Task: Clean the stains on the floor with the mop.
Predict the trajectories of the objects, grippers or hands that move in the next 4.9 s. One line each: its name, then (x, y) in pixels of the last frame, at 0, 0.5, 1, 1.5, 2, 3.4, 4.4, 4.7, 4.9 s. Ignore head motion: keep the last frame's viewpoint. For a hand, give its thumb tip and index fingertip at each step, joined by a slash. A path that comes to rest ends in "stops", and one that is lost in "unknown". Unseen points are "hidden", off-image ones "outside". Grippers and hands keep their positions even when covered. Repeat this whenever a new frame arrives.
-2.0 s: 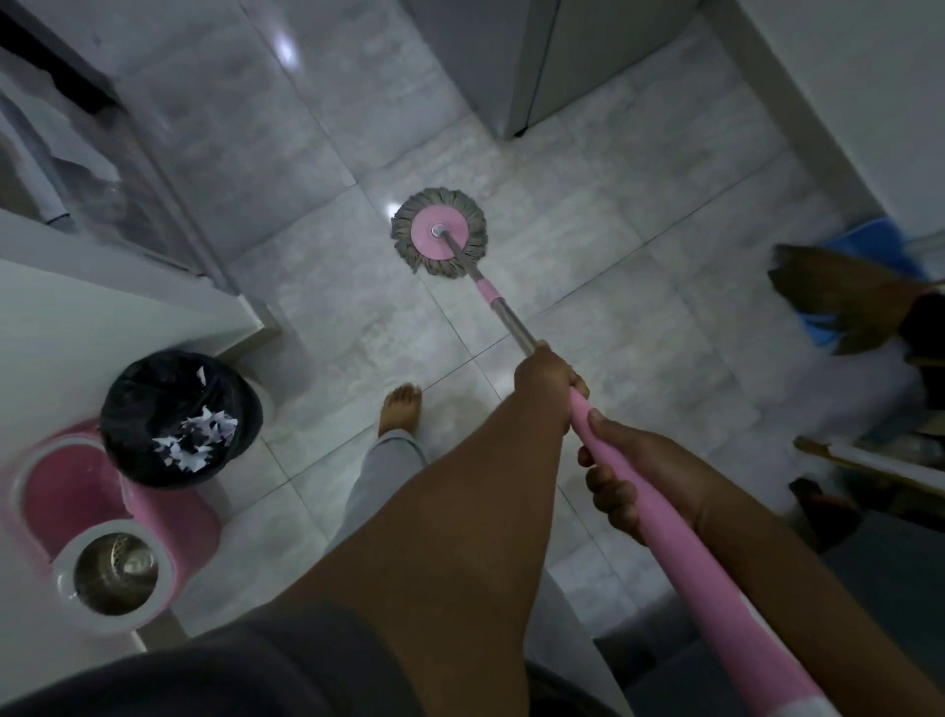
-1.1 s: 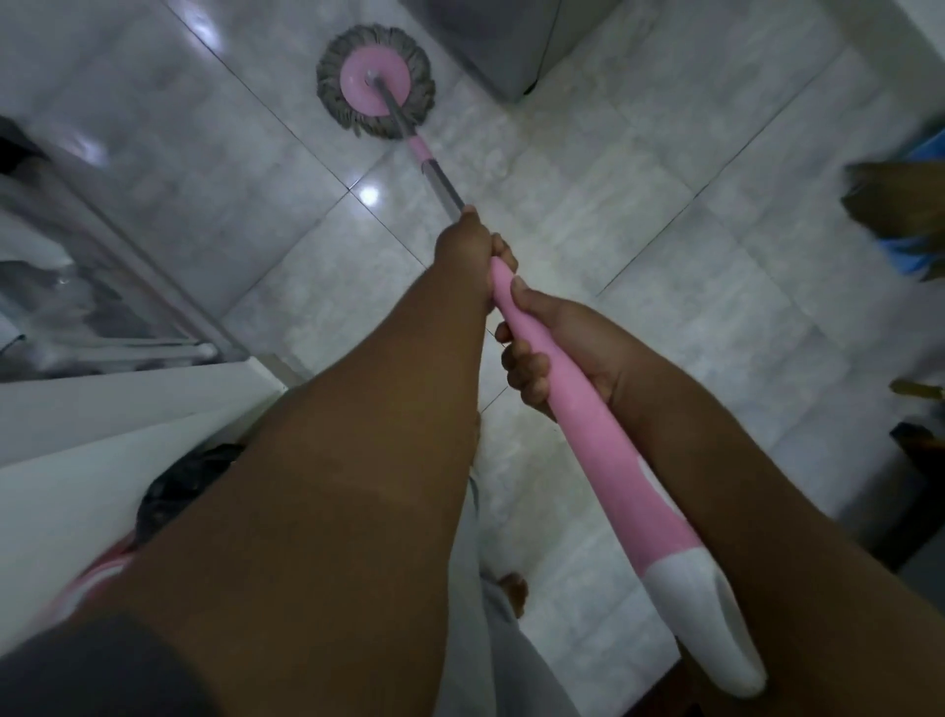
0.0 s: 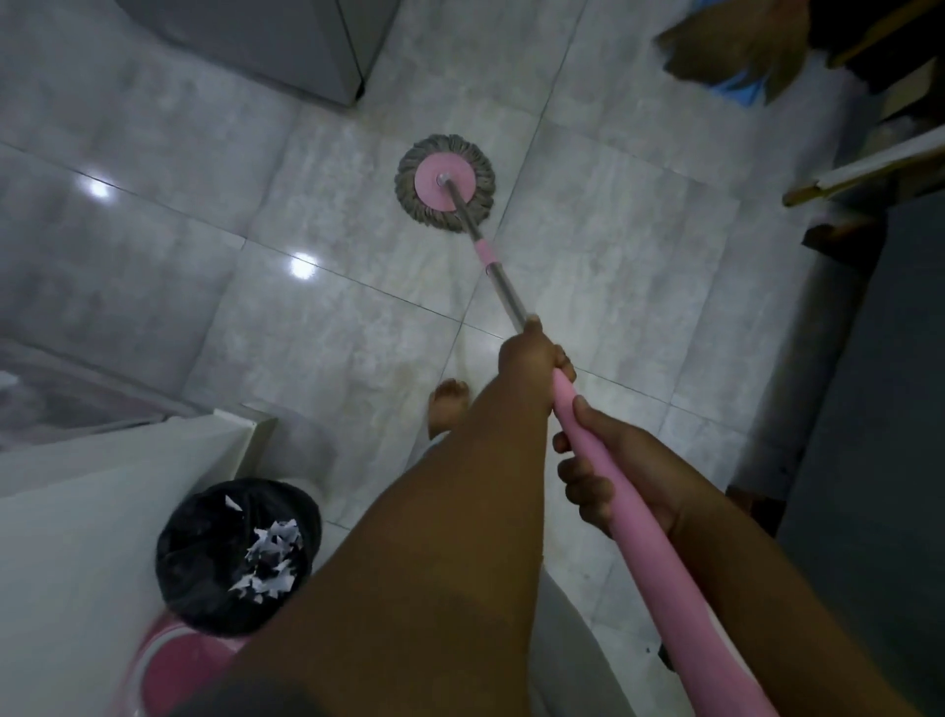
pink spin mop: (506, 294) (464, 117) (563, 309) (620, 340) (651, 104) (727, 211) (747, 452) (769, 452) (787, 359)
left hand: (540, 318)/(555, 349) (491, 149)/(499, 168) (575, 331)/(583, 361) (624, 373)/(632, 410) (644, 145)/(647, 164) (708, 252)/(711, 275) (722, 479)/(725, 518) (747, 482)/(746, 519) (760, 390)/(760, 423)
right hand: (567, 404)/(556, 452) (501, 181)/(496, 220) (602, 413)/(582, 459) (661, 466)/(621, 508) (664, 169)/(643, 205) (744, 297)/(711, 330) (789, 613)/(718, 624) (818, 611)/(753, 625) (818, 477)/(762, 493)

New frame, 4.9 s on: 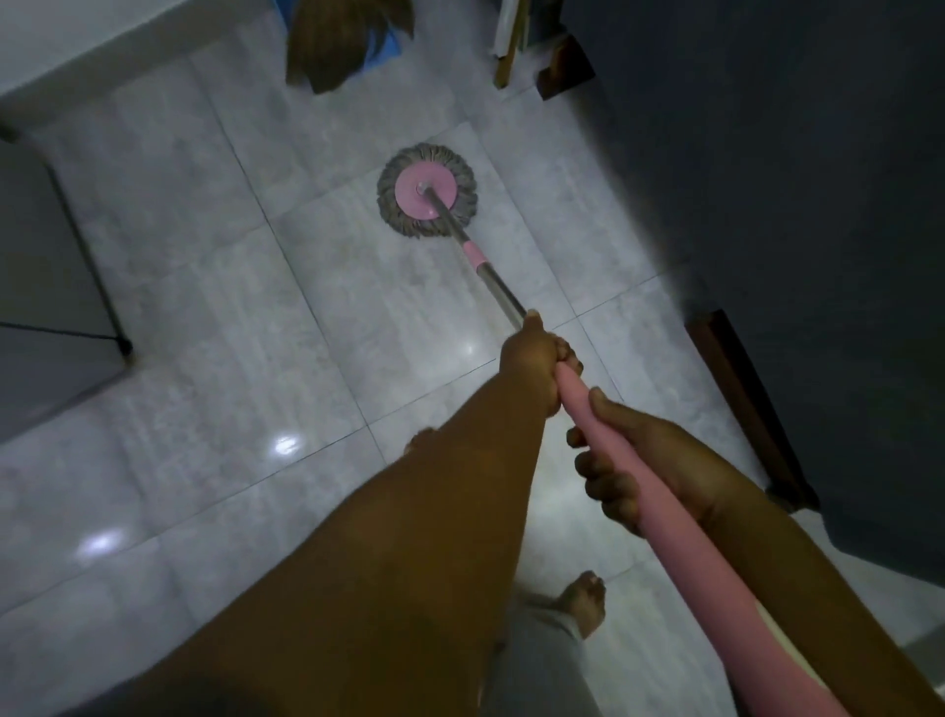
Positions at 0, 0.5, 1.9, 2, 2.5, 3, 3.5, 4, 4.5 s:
pink spin mop: (502, 296) (444, 176) (260, 582) (230, 603) (592, 549) (780, 580) outside outside outside
left hand: (540, 313)/(557, 346) (491, 195)/(498, 215) (350, 518)/(365, 558) (321, 539)/(334, 577) (628, 487)/(683, 508) (803, 512)/(861, 550) outside outside (616, 666)/(675, 710)
right hand: (586, 397)/(568, 447) (507, 227)/(494, 277) (339, 681)/outside (301, 698)/outside (810, 675)/outside outside outside outside outside

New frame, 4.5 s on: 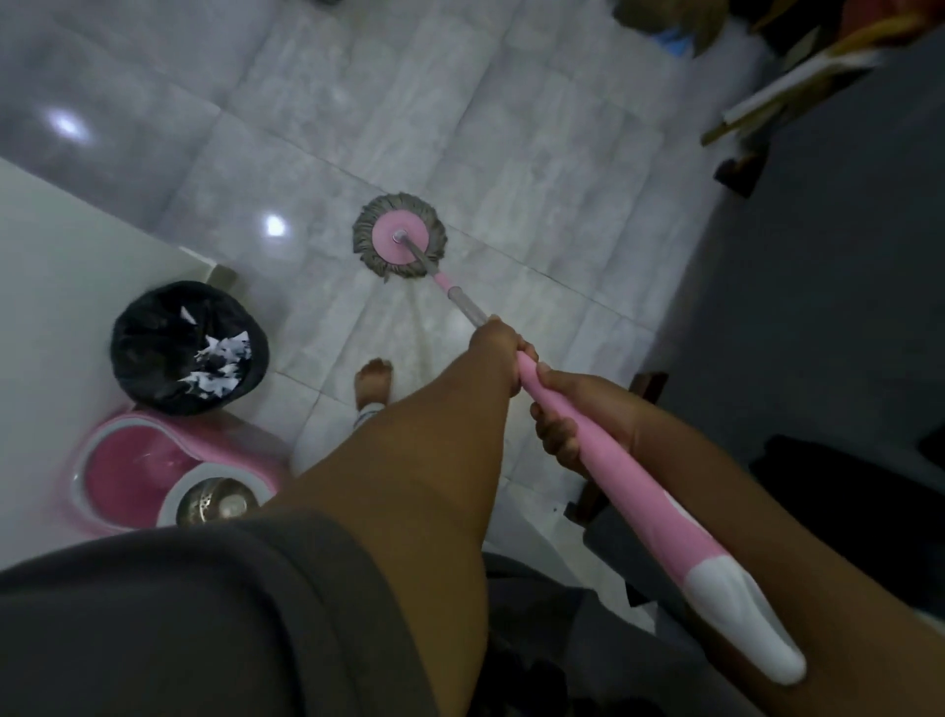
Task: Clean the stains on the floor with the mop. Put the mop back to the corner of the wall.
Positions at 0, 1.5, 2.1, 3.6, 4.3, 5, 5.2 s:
pink spin mop: (467, 306) (673, 189) (737, 80) outside outside hidden outside
left hand: (503, 316)/(518, 338) (705, 164)/(695, 187) (805, 30)/(791, 23) unknown
right hand: (533, 366)/(538, 413) (768, 130)/(736, 118) outside unknown

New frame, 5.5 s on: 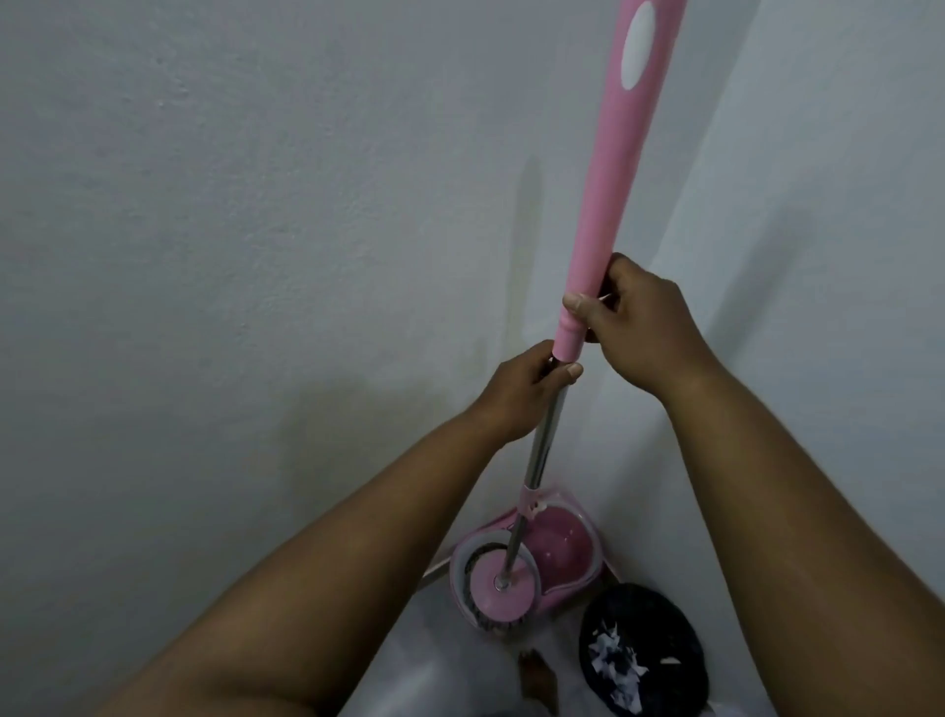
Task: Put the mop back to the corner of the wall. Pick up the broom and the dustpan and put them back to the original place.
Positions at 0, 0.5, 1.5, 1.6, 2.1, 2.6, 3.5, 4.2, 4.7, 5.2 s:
pink spin mop: (545, 433) (572, 401) (593, 367) (594, 366) (580, 371) stops
left hand: (575, 361)/(576, 365) (607, 342)/(603, 341) (631, 348)/(596, 326) (627, 352)/(593, 327) (685, 436)/(661, 386) outside unknown
right hand: (571, 292)/(576, 281) (613, 289)/(619, 291) (637, 317)/(650, 318) (641, 323)/(658, 318) (740, 447)/(782, 425) outside unknown

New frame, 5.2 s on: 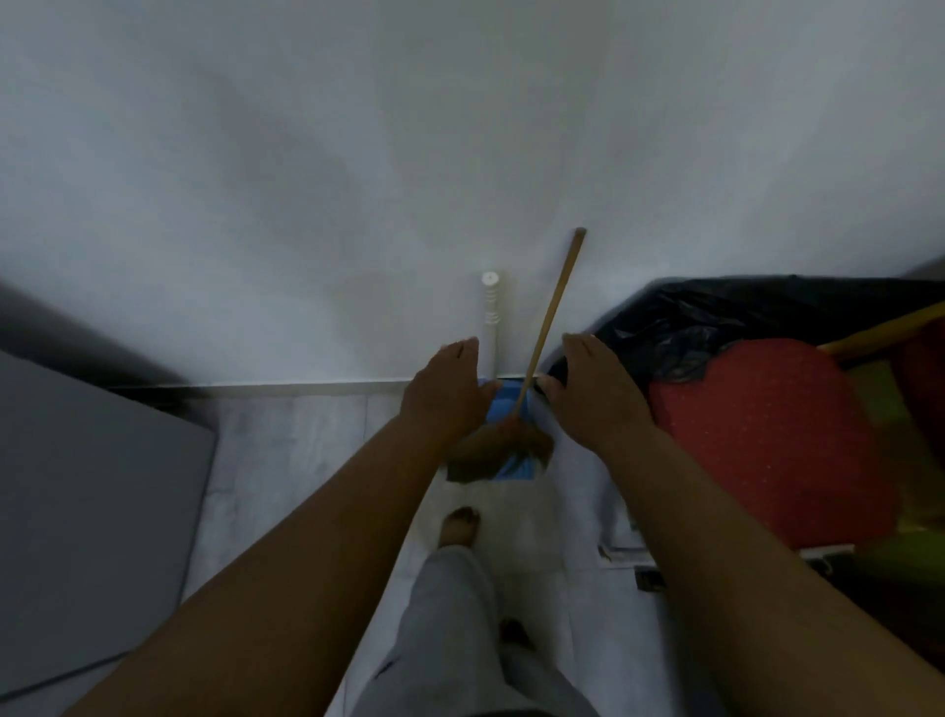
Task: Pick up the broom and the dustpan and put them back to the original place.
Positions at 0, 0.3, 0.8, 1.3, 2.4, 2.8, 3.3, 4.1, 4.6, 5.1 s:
straw broom with wooden handle: (521, 402) (521, 402) (532, 390) (531, 405) (413, 425) (296, 615) outside outside outside outside
blue dustpan with white handle: (502, 402) (502, 402) (487, 404) (496, 426) (393, 465) (323, 661) outside outside outside outside
left hand: (496, 380)/(470, 333) (478, 315)/(459, 282) (497, 294)/(492, 265) (489, 321)/(484, 309) (328, 471)/(290, 452) outside unknown
right hand: (542, 375)/(567, 337) (518, 317)/(540, 294) (543, 258)/(562, 276) (536, 289)/(544, 294) (324, 387)/(351, 384) outside unknown

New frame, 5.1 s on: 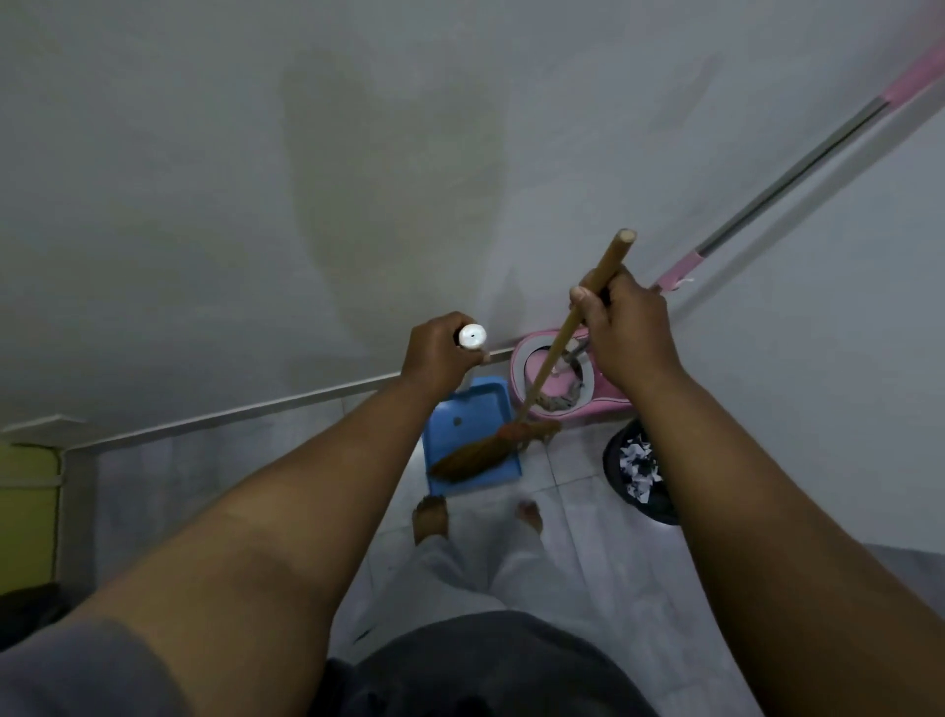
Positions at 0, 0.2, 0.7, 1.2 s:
straw broom with wooden handle: (539, 384) (526, 346) (507, 329) (494, 322)
blue dustpan with white handle: (467, 420) (464, 390) (470, 356) (470, 349)
left hand: (486, 363)/(473, 341) (470, 334)/(462, 316) (469, 318)/(457, 304) (467, 311)/(453, 299)
right hand: (581, 284)/(583, 292) (551, 265)/(554, 271) (524, 255)/(530, 263) (500, 263)/(506, 271)

